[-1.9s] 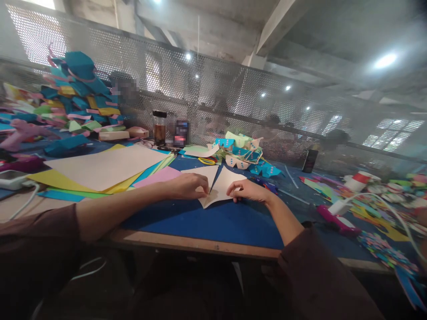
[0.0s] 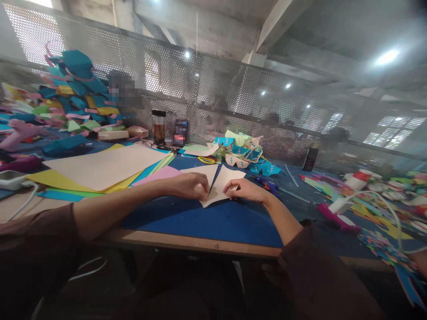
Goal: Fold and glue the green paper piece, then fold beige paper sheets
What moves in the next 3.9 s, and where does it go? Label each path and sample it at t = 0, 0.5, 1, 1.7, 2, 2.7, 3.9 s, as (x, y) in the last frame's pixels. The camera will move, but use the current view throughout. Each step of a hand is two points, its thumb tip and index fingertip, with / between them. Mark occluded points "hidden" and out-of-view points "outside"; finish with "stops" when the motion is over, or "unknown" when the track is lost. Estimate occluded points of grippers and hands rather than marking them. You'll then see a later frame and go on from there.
beige paper triangle: (222, 183) (223, 183) (223, 184) (221, 184) (223, 182) (222, 184) (220, 192)
right hand: (227, 195)/(224, 194) (228, 195)/(225, 193) (228, 196)/(225, 194) (225, 195)/(223, 193) (227, 197)/(224, 195) (227, 194)/(225, 194) (225, 183)/(227, 188)

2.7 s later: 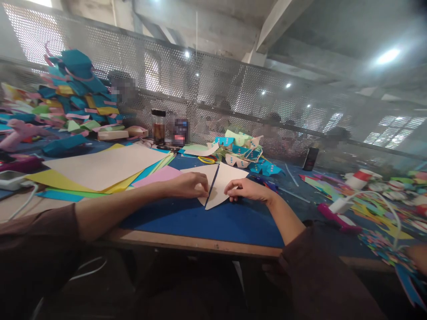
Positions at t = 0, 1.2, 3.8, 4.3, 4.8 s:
beige paper triangle: (222, 184) (221, 193) hidden hidden hidden
right hand: (227, 194)/(225, 194) (225, 182)/(227, 188) unknown

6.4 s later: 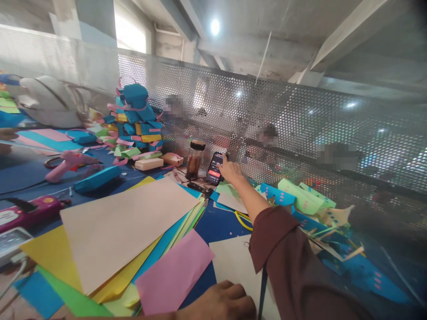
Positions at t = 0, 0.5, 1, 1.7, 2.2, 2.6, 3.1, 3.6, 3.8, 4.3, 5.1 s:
right hand: (218, 165)/(226, 150) (218, 166)/(223, 157) (216, 173)/(219, 174) (216, 182)/(218, 181) (219, 185)/(217, 182) (220, 186)/(216, 180) (222, 185)/(217, 179) (221, 186)/(216, 180) (221, 186)/(217, 180) (226, 178)/(224, 163) (222, 185)/(216, 176)

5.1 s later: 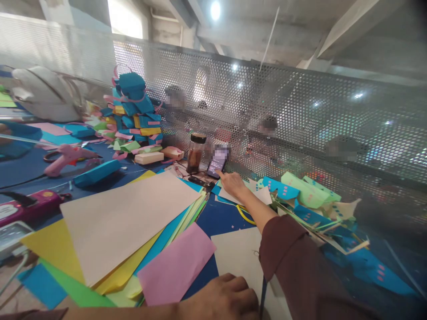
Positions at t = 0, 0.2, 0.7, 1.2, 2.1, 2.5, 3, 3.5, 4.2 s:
right hand: (223, 179)/(217, 170) (223, 179)/(218, 171) (229, 175)/(224, 158) (225, 178)/(219, 164) (227, 177)/(223, 162) (226, 177)/(221, 163) (224, 179)/(217, 169) (222, 180)/(216, 171) (227, 177)/(222, 163)

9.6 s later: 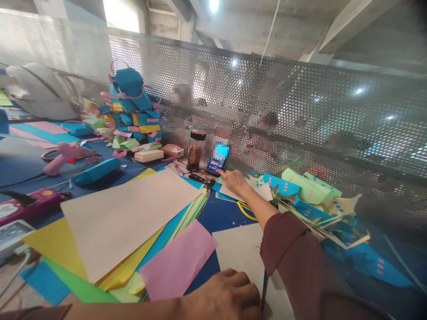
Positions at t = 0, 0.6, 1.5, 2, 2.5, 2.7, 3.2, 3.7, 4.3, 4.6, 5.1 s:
right hand: (226, 176)/(218, 169) (226, 177)/(218, 170) (225, 178)/(214, 172) (225, 174)/(216, 165) (227, 166)/(220, 151) (229, 167)/(224, 156) (230, 167)/(226, 161) (224, 176)/(215, 170) (225, 175)/(217, 170) (226, 176)/(219, 172) (226, 177)/(220, 174)

